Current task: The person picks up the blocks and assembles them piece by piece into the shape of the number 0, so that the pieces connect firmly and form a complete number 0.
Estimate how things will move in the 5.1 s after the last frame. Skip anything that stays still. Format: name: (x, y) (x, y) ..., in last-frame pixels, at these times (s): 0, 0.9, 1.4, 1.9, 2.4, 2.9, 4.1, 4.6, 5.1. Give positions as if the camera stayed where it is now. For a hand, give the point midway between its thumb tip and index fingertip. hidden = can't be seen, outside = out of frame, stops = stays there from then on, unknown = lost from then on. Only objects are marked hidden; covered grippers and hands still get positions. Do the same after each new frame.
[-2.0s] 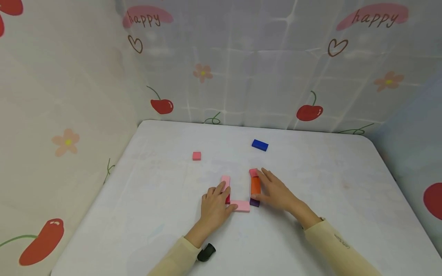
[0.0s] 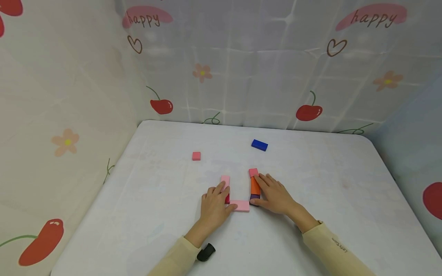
small pink square block: (196, 156) (196, 156) (197, 156) (206, 159) (213, 163) (220, 166) (226, 171) stops
left hand: (235, 197) (195, 152) (197, 154) (206, 157) (214, 160) (220, 163) (228, 169) stops

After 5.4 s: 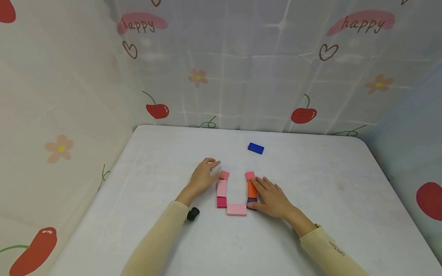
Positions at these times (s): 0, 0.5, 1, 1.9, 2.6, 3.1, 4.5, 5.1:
left hand: (223, 169) (229, 191) stops

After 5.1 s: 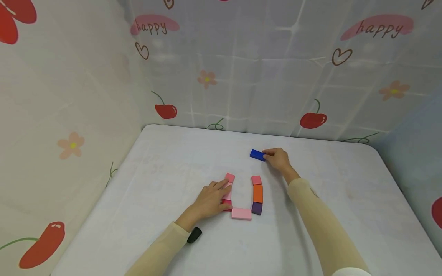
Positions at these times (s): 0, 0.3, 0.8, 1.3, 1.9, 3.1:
blue rectangular block: (258, 156) (252, 160) (249, 165) (246, 169) (244, 172) (243, 174)
right hand: (266, 154) (260, 157) (256, 162) (253, 166) (251, 169) (250, 171)

